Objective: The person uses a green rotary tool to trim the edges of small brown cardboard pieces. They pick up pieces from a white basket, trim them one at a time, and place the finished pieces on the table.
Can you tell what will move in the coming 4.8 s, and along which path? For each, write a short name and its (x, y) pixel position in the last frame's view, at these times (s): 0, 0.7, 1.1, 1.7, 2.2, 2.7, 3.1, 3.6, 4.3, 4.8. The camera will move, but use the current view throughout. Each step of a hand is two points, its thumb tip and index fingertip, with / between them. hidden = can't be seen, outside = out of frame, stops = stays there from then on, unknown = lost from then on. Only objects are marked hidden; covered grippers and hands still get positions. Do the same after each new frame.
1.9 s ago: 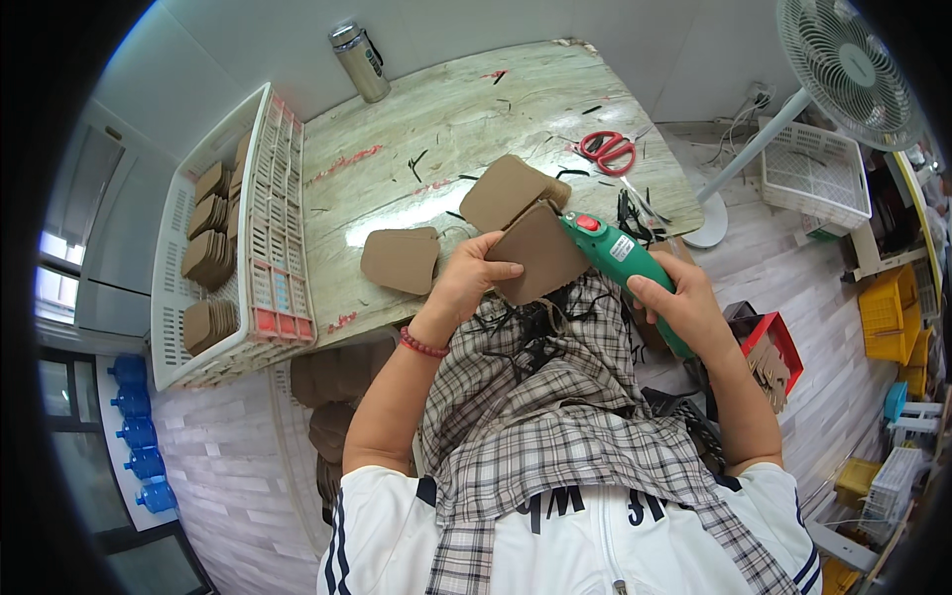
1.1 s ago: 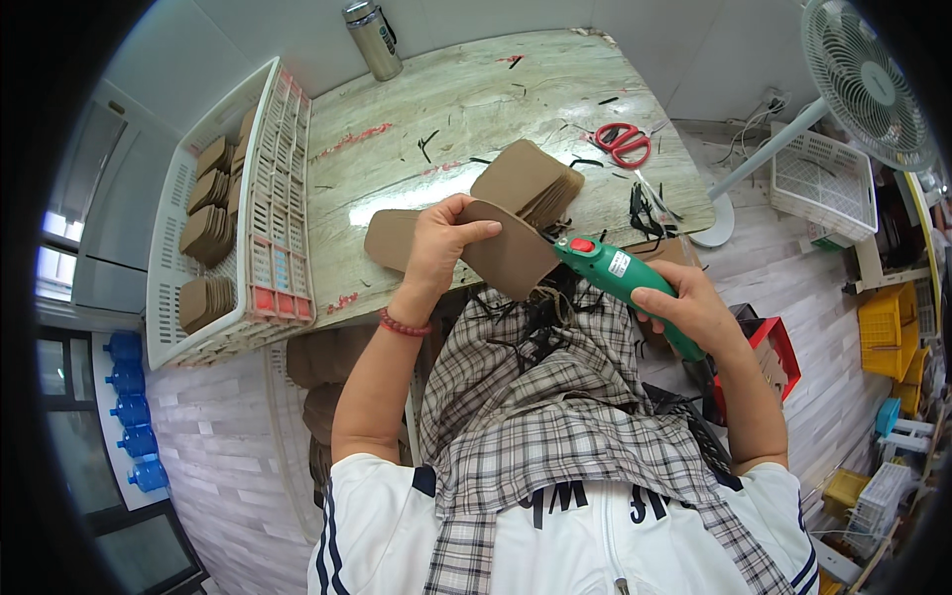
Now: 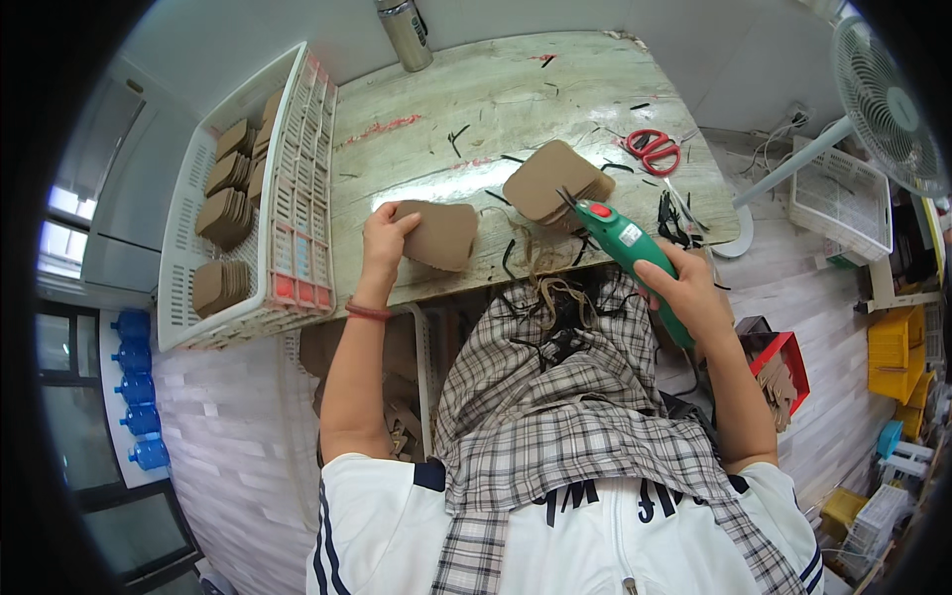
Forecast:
green electric cutter: (637, 256) (661, 271) (658, 270) (675, 249) (687, 268) (668, 267) (669, 276) (651, 283) (585, 266) (648, 266)
brown cardboard piece: (549, 178) (542, 167) (549, 156) (591, 195) (575, 212) (580, 249) (543, 239) (545, 261) (520, 293) (429, 232)
left hand: (424, 213)/(418, 199) (537, 185)/(519, 177) (549, 172)/(540, 154) (592, 211)/(582, 186) (560, 225)/(563, 195) (562, 259)/(570, 226) (529, 224)/(520, 210) (540, 239)/(537, 223) (513, 271)/(519, 236) (542, 201)/(511, 168)
right hand: (638, 266)/(634, 262) (662, 288)/(658, 281) (658, 291)/(654, 279) (673, 265)/(668, 258) (697, 290)/(690, 282) (674, 289)/(672, 277) (680, 291)/(671, 289) (661, 301)/(654, 290) (598, 283)/(596, 277) (655, 284)/(650, 278)

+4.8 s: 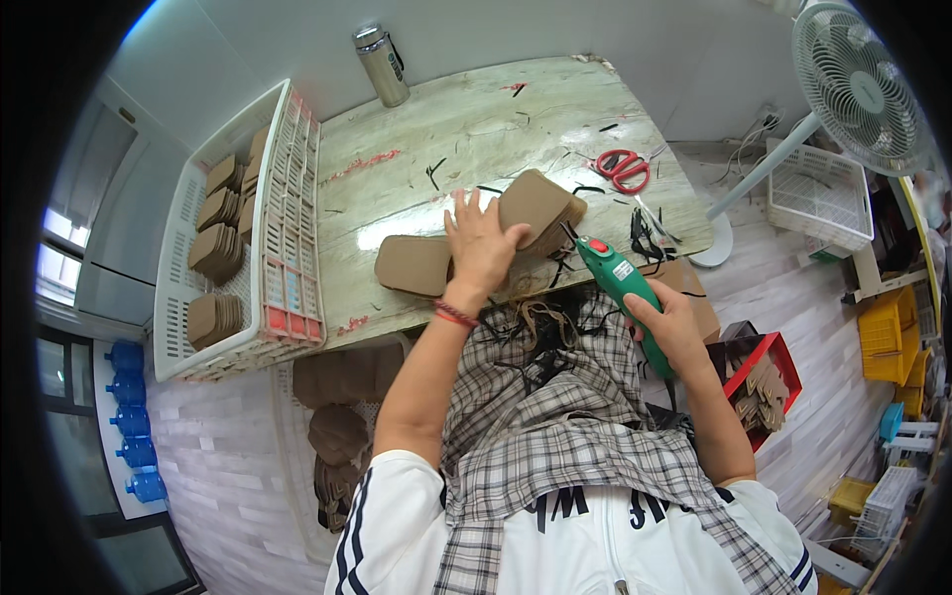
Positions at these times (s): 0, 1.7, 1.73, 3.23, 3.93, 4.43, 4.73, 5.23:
green electric cutter: (623, 283) (661, 260) (664, 264) (631, 300) (569, 288) (544, 281) (609, 288) (634, 290)
brown cardboard piece: (533, 207) (568, 227) (566, 228) (519, 281) (486, 313) (475, 315) (428, 277) (418, 276)
left hand: (519, 227)/(488, 197) (562, 240)/(556, 216) (558, 241)/(554, 216) (518, 259)/(517, 241) (493, 292)/(494, 273) (471, 291)/(473, 275) (437, 227)/(421, 208) (510, 204)/(496, 200)
right hand: (630, 299)/(626, 294) (663, 280)/(658, 272) (666, 283)/(660, 274) (640, 313)/(636, 310) (577, 305)/(579, 300) (553, 298)/(552, 296) (611, 300)/(605, 297) (638, 305)/(632, 302)

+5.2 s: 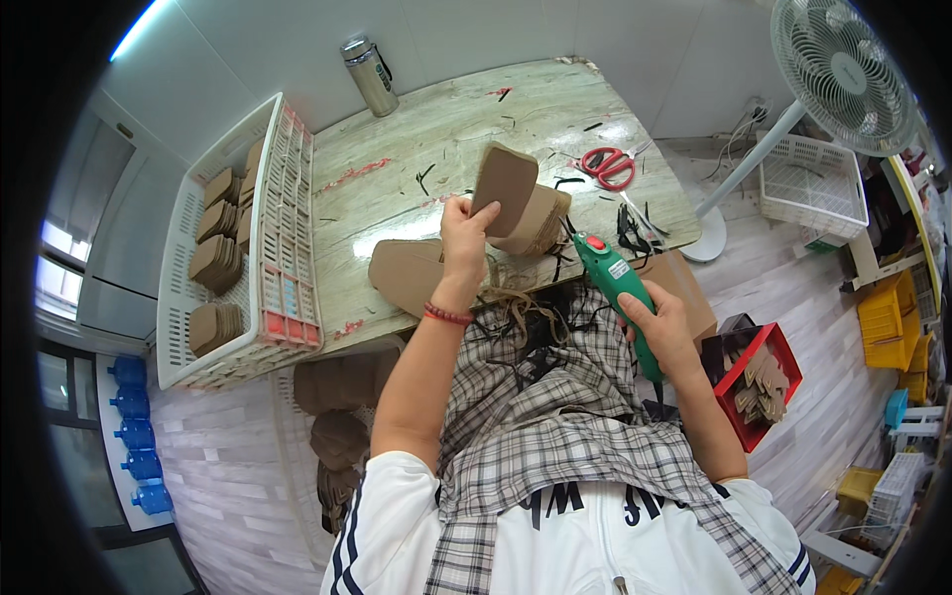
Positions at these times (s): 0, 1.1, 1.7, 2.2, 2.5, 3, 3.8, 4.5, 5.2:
green electric cutter: (619, 283) (645, 251) (650, 286) (640, 279) (634, 291) (604, 288) (631, 289) (626, 286) (628, 276)
brown cardboard piece: (503, 190) (561, 222) (549, 258) (542, 273) (513, 268) (528, 301) (411, 265) stops
brown cardboard piece: hidden (513, 211) (513, 211) (513, 211) (513, 211) (513, 211) (525, 210) (521, 195) (542, 206)
left hand: (496, 206)/(482, 202) (566, 242)/(558, 218) (533, 272)/(543, 242) (524, 278)/(525, 252) (506, 250)/(499, 238) (525, 281)/(521, 265) (500, 236)/(473, 213) (514, 208)/(503, 194) (546, 219)/(534, 200)
right hand: (623, 297)/(619, 295) (646, 267)/(640, 270) (656, 305)/(657, 300) (648, 295)/(645, 298) (644, 304)/(643, 307) (612, 306)/(611, 296) (620, 295)/(618, 297) (625, 303)/(624, 300) (629, 292)/(626, 288)

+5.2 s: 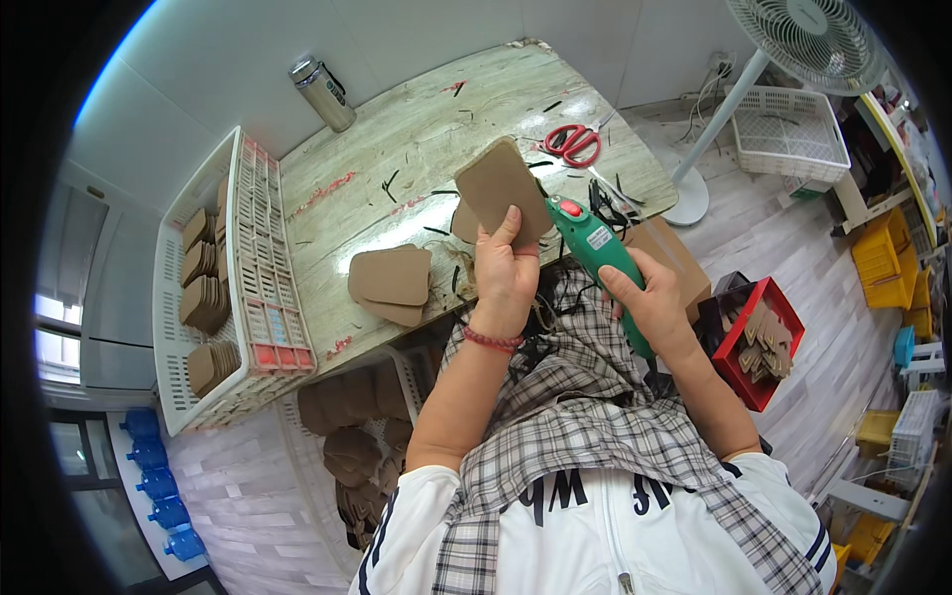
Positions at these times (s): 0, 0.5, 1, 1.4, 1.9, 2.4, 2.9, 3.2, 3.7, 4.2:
green electric cutter: (602, 253) (623, 238) (614, 262) (609, 266) (590, 280) (537, 276) (590, 266) (606, 265) (602, 265) (607, 251)
brown cardboard piece: (503, 195) (518, 222) (521, 256) (499, 268) (479, 284) (485, 314) (381, 277) stops
brown cardboard piece: hidden (477, 206) (477, 206) (477, 206) (477, 206) (477, 206) (477, 206) (493, 204) (473, 183) (508, 195)
left hand: (513, 207)/(498, 190) (522, 236)/(513, 214) (513, 271)/(514, 242) (486, 270)/(479, 252) (469, 265)/(464, 252) (475, 290)/(473, 271) (448, 228)/(420, 207) (487, 215)/(460, 207) (481, 194)/(470, 182) (517, 209)/(502, 189)
right hand: (605, 269)/(603, 265) (630, 256)/(627, 253) (621, 280)/(620, 272) (614, 280)/(610, 278) (597, 292)/(597, 291) (545, 290)/(548, 287) (596, 277)/(595, 283) (613, 274)/(611, 281) (605, 281)/(600, 277) (612, 265)/(606, 268)

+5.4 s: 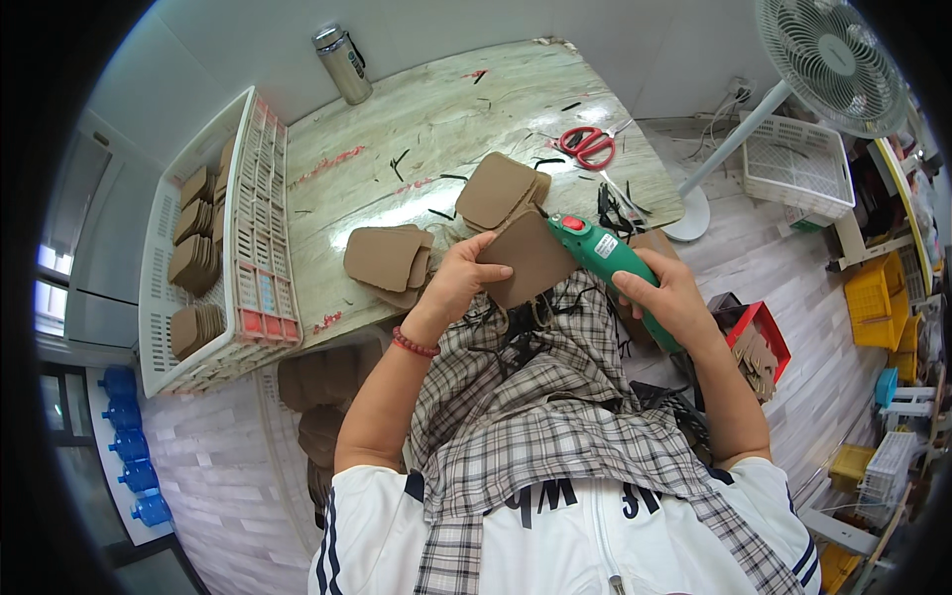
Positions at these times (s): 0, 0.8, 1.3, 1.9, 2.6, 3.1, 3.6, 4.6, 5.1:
green electric cutter: (613, 259) (582, 278) (515, 274) (596, 254) (608, 260) (622, 248) (640, 246) (628, 261) (620, 272)
brown cardboard piece: (527, 259) (473, 280) (449, 305) (383, 260) stops
brown cardboard piece: (495, 190) (495, 190) (495, 190) (495, 190) (495, 162) (527, 181) (529, 218) (503, 253) (502, 262)
left hand: (508, 270)/(516, 241) (469, 258)/(467, 245) (452, 286)/(452, 265) (469, 203)/(439, 188) (500, 179)/(495, 165) (533, 202)/(524, 183) (522, 236)/(522, 214) (486, 245)/(482, 230) (485, 238)/(484, 227)
right hand: (618, 279)/(616, 273) (588, 293)/(587, 289) (523, 288)/(524, 283) (601, 266)/(598, 267) (610, 276)/(605, 272) (622, 264)/(616, 264) (643, 262)/(638, 258) (635, 276)/(630, 281) (627, 288)/(624, 286)

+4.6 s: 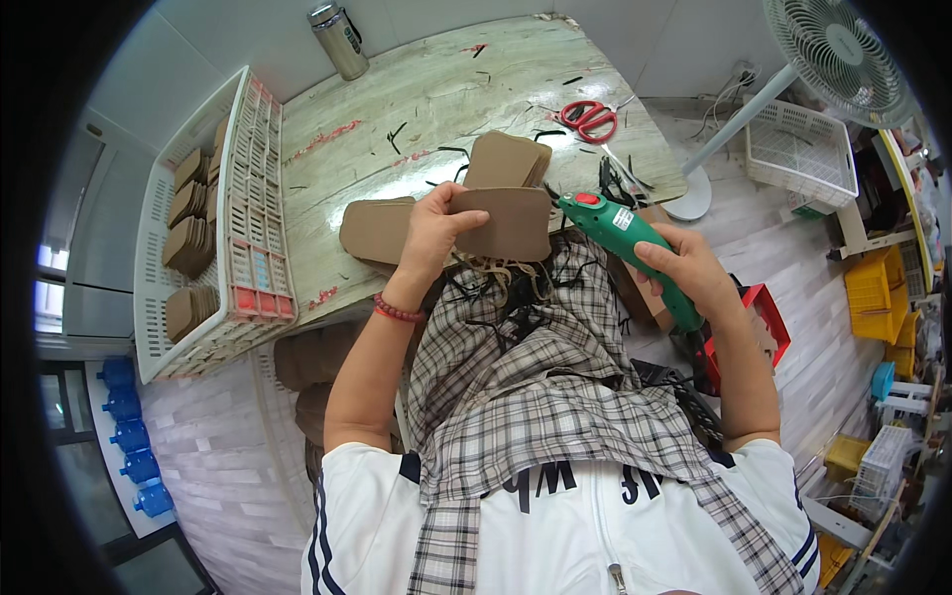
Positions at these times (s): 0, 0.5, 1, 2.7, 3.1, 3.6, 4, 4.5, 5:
green electric cutter: (631, 234) (622, 244) (584, 229) (605, 231) (608, 238) (610, 233) (614, 222) (634, 211) (619, 236)
brown cardboard piece: (501, 225) (500, 233) (521, 262) (388, 216) stops
brown cardboard piece: (501, 162) (501, 162) (501, 162) (501, 162) (517, 154) (510, 124) (533, 146) (540, 179) (526, 219)
left hand: (484, 216)/(480, 201) (484, 209)/(483, 198) (512, 235)/(517, 218) (490, 187)/(455, 166) (496, 176)/(476, 173) (498, 154)/(494, 139) (521, 175)/(514, 156) (524, 202)/(520, 182) (502, 233)/(509, 209)
right hand: (638, 249)/(632, 254) (630, 260)/(626, 258) (594, 242)/(594, 242) (607, 244)/(603, 241) (613, 250)/(609, 250) (610, 250)/(606, 246) (614, 239)/(608, 235) (637, 226)/(632, 229) (625, 252)/(625, 251)

